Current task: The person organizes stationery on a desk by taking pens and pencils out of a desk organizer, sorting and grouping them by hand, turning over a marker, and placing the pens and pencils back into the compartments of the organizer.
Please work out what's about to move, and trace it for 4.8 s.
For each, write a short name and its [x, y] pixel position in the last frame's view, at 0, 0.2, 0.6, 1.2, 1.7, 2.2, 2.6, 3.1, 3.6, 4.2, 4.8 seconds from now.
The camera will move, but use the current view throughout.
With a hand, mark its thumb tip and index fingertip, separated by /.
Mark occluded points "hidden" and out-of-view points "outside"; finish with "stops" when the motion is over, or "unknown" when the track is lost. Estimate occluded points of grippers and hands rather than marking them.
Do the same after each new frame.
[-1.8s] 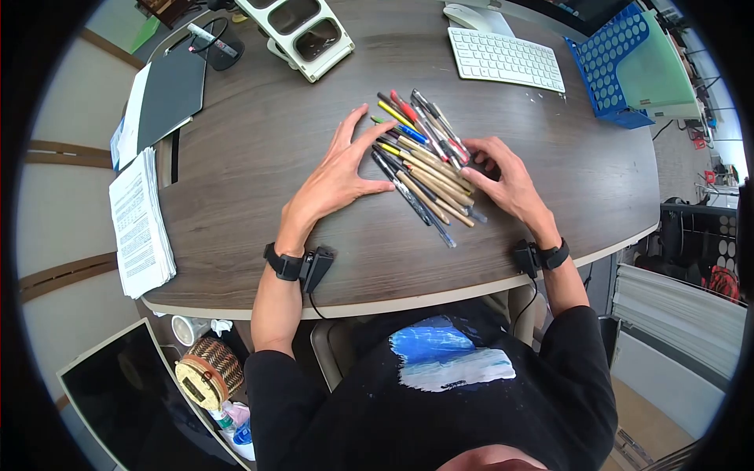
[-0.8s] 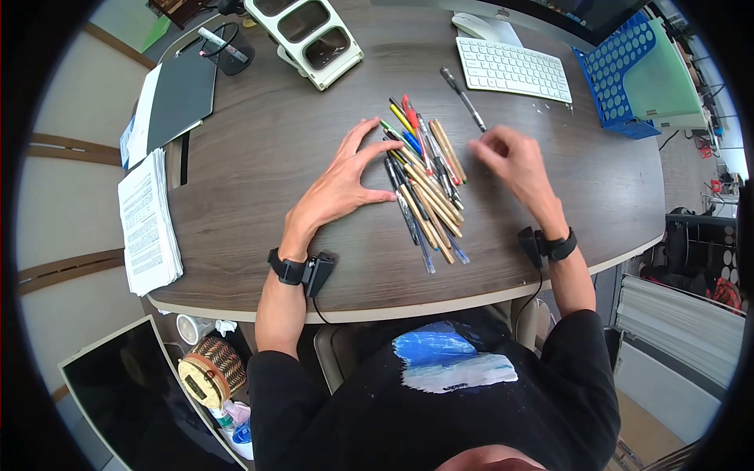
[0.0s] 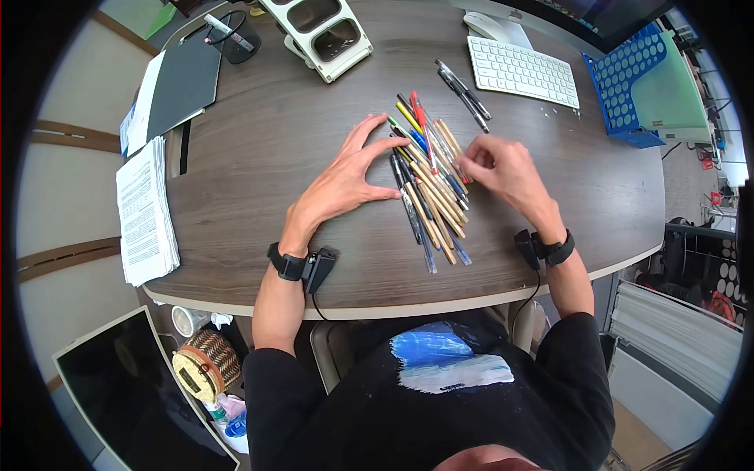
clear pen with red end: [445, 148] [445, 147] [473, 114] [473, 88] stops
red pen: [424, 130] [424, 130] [424, 130] [422, 123] [460, 88] stops
blue grip pen: [428, 153] [428, 153] [428, 153] [428, 153] [428, 153] [428, 153] [428, 153] [428, 153] [428, 153] [444, 167] [454, 127]
bunch of wooden colored pencils: [453, 149] [453, 149] [453, 149] [453, 149] [453, 149] [451, 156] [465, 167] [466, 165] [462, 152] [462, 163] [462, 163]
black patterned pencil: hidden hidden hidden hidden [414, 119] [414, 119] [433, 135] [444, 124] stops
right hand: [464, 162]/[474, 160] [463, 175]/[471, 172] [495, 153]/[496, 144] [446, 149]/[457, 151] [475, 141]/[479, 132] [461, 165]/[466, 152] [476, 181]/[480, 160] [474, 170]/[482, 153] [462, 189]/[472, 182] [480, 194]/[476, 178] [480, 151]/[481, 141]

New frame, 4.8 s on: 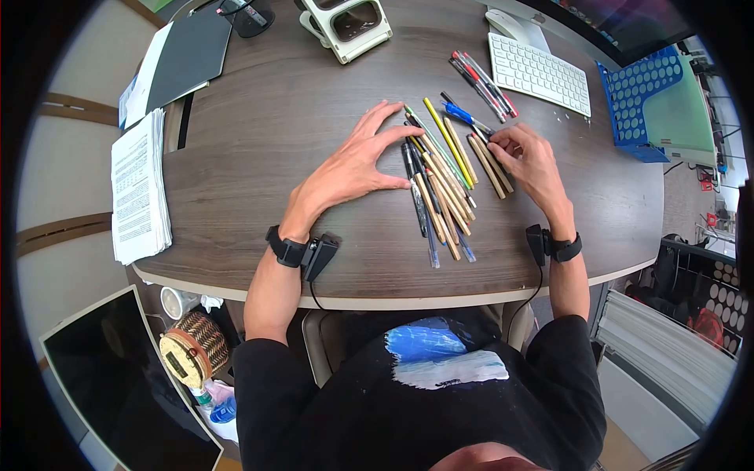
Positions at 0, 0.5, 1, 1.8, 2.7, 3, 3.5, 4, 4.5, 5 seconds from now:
pair of blue ballpoint pens: [449, 241] [449, 241] [449, 241] [437, 248] [436, 262] [452, 237] [464, 237] [544, 173] [504, 115] [499, 116]
black and white pen: [418, 204] [418, 204] [418, 204] [418, 204] [353, 235] [330, 220] stops
bunch of wooden colored pencils: [490, 165] [487, 163] [470, 177] [463, 179] [463, 179] [463, 179] [463, 179] [463, 179] [463, 179] [461, 166]
black patterned pencil: [467, 121] [467, 121] [460, 181] [424, 153] stops
left hand: [408, 190]/[423, 135] [409, 190]/[423, 134] [394, 202]/[423, 133] [406, 195]/[416, 147] [410, 187]/[413, 140] [410, 184]/[413, 138] [413, 176]/[414, 136] [406, 169]/[413, 138] [406, 169]/[407, 140] [394, 166]/[403, 150]
right hand: [495, 148]/[496, 139] [484, 165]/[490, 148] [464, 182]/[463, 160] [455, 252]/[474, 242] [463, 278]/[471, 271] [480, 260]/[489, 253] [495, 250]/[496, 242] [565, 205]/[560, 197] [527, 134]/[531, 118] [457, 175]/[465, 153]

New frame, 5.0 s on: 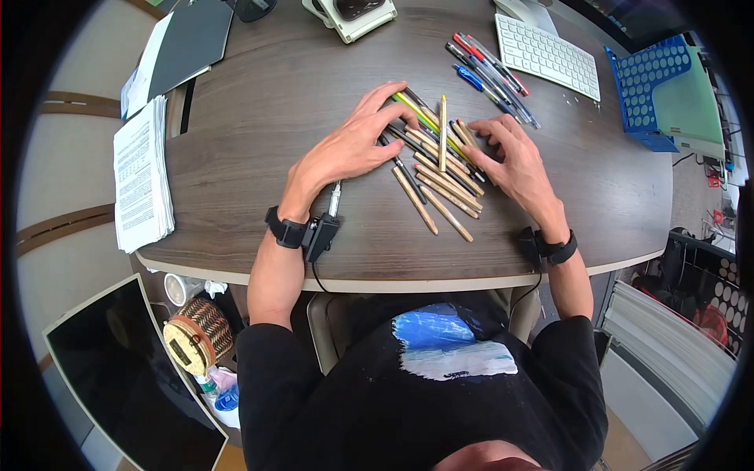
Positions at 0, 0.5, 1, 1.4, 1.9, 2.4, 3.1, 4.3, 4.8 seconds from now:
bunch of wooden colored pencils: [470, 141] [461, 130] [474, 138] [470, 135] [476, 138] [488, 141] [496, 139] [574, 131] [586, 127]
left hand: [401, 143]/[410, 127] [391, 122]/[404, 107] [399, 120]/[404, 106] [398, 121]/[403, 109] unknown
right hand: [466, 153]/[474, 130] [456, 128]/[473, 128] [473, 149]/[485, 135] [483, 150]/[488, 138] [486, 155]/[498, 141] [498, 155]/[500, 136] [505, 156]/[511, 138] [553, 121]/[544, 131] [555, 119]/[544, 135]

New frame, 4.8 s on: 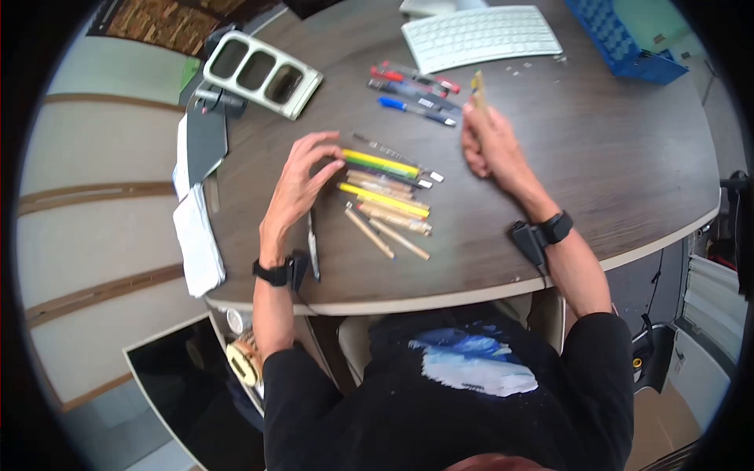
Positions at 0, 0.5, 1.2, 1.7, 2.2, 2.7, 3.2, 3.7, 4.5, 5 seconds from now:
bunch of wooden colored pencils: [479, 100] [486, 101] [458, 128] [461, 146] [423, 201] [424, 197] [446, 206] [418, 218] [398, 233] [432, 227]
left hand: [339, 167]/[338, 159] [341, 165]/[342, 154] [345, 208]/[347, 194] [341, 209]/[342, 195] [352, 194]/[351, 175] [382, 198]/[385, 190] [334, 226]/[335, 215] [364, 229]/[357, 207] [349, 241]/[344, 223] [347, 242]/[350, 226]
right hand: [464, 107]/[467, 128] [471, 107]/[463, 118] [448, 136]/[449, 128] [437, 150]/[458, 158] [416, 214]/[412, 192] [436, 211]/[428, 189] [460, 217]/[453, 191] [419, 232]/[409, 207] [418, 246]/[403, 224] [451, 241]/[436, 217]

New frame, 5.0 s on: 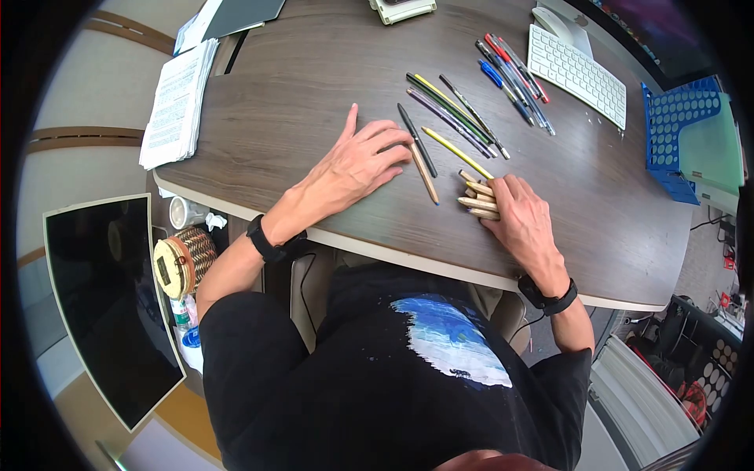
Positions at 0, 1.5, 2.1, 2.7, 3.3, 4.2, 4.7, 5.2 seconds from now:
black and white pen: [347, 144] [347, 144] [415, 101] [505, 98] [492, 87] stops
bunch of wooden colored pencils: [481, 198] [538, 210] [563, 201] [567, 196] [536, 187] [476, 138] [422, 107] [388, 80]
left hand: [396, 170]/[412, 155] [440, 204]/[441, 190] [394, 108]/[399, 93] [500, 92]/[502, 85] [561, 179]/[560, 172] [502, 145]/[510, 121] [467, 107]/[469, 99] [428, 80]/[427, 57]
right hand: [488, 219]/[495, 191] [505, 201]/[520, 193] [536, 192]/[540, 192] [553, 185]/[549, 184] [519, 188]/[513, 186] [501, 104]/[448, 92] [459, 88]/[413, 87] [430, 52]/[402, 61]

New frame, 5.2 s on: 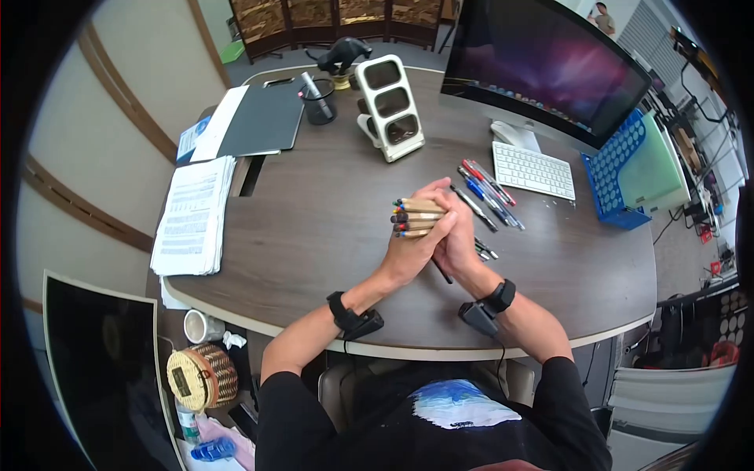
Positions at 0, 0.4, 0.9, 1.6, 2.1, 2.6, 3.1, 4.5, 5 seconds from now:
bunch of wooden colored pencils: [421, 218] [433, 156] [422, 137] [405, 134] stops
bunch of red, blue and black pens: [489, 197] [489, 197] [489, 197] [489, 197] [485, 190] [485, 188] [489, 188] [509, 165] [439, 115]
left hand: [453, 217]/[449, 200] [372, 176]/[372, 167] [351, 174]/[355, 171] [352, 175]/[356, 172] stops
right hand: [444, 193]/[424, 201] [450, 144]/[443, 157] [441, 123]/[436, 139] [444, 125]/[443, 135] [478, 212]/[493, 184] [485, 209]/[495, 180] [491, 205]/[496, 192] [477, 170]/[485, 174] [423, 133]/[433, 131]

